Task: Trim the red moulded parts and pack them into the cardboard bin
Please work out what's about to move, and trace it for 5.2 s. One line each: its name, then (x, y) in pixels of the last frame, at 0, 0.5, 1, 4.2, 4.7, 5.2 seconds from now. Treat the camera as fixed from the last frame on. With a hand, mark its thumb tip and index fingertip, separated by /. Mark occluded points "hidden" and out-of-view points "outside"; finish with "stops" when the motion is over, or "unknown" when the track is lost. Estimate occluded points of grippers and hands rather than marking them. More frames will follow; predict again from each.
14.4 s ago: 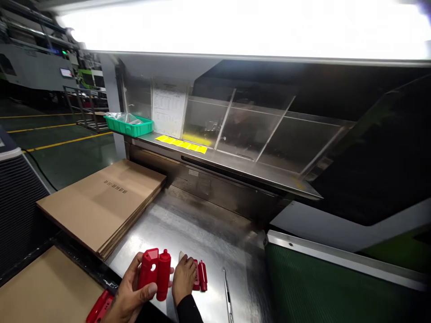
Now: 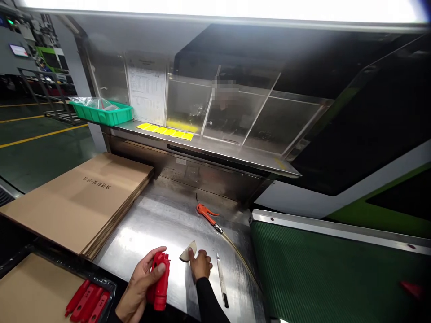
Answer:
red moulded plastic part: (159, 280) (159, 287) (182, 264) (172, 228) (143, 240) (123, 274)
left hand: (163, 263)/(163, 247) (161, 285)/(157, 255) (181, 258)/(179, 244) (177, 210)/(179, 213) (136, 231)/(143, 225) (108, 263)/(125, 249)
right hand: (195, 250)/(203, 252) (209, 238)/(213, 229) (208, 218)/(212, 211) unknown

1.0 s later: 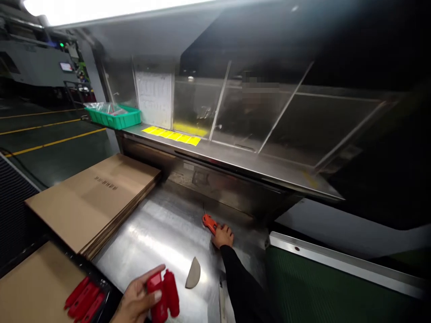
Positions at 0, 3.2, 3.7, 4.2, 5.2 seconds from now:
red moulded plastic part: (164, 295) (165, 244) (135, 251) (106, 288) outside
orange air blow gun: (211, 224) hidden (214, 234) (207, 237) (142, 259)
left hand: (161, 288)/(166, 266) (173, 224)/(176, 227) (128, 241)/(138, 234) (92, 273)/(115, 259) outside

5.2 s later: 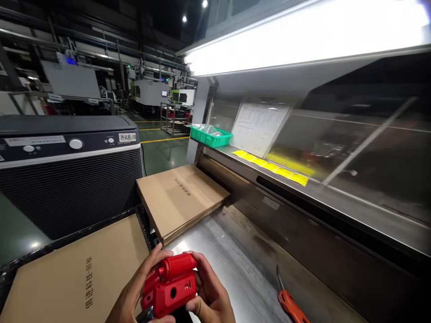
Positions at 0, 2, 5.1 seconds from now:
red moulded plastic part: (170, 284) (161, 256) hidden
left hand: (170, 311)/(157, 245) (160, 271)/(147, 245) (340, 321)/outside
right hand: (193, 307)/(191, 255) (181, 255)/(179, 240) outside

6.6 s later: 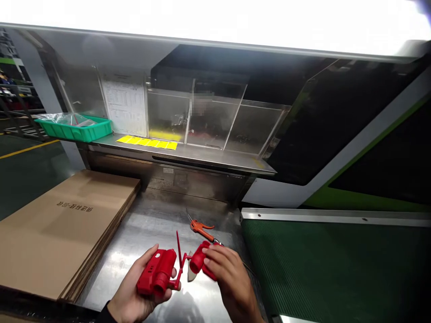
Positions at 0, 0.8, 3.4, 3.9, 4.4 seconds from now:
red moulded plastic part: (156, 272) (128, 303) hidden hidden hidden
red moulded plastic part: (204, 259) (174, 256) (174, 256) (174, 256) hidden
red plastic sprue runner: (181, 265) (149, 293) hidden hidden hidden
left hand: (162, 245)/(173, 260) (140, 280)/(141, 281) unknown
right hand: (212, 273)/(203, 263) (176, 265)/(180, 256) unknown

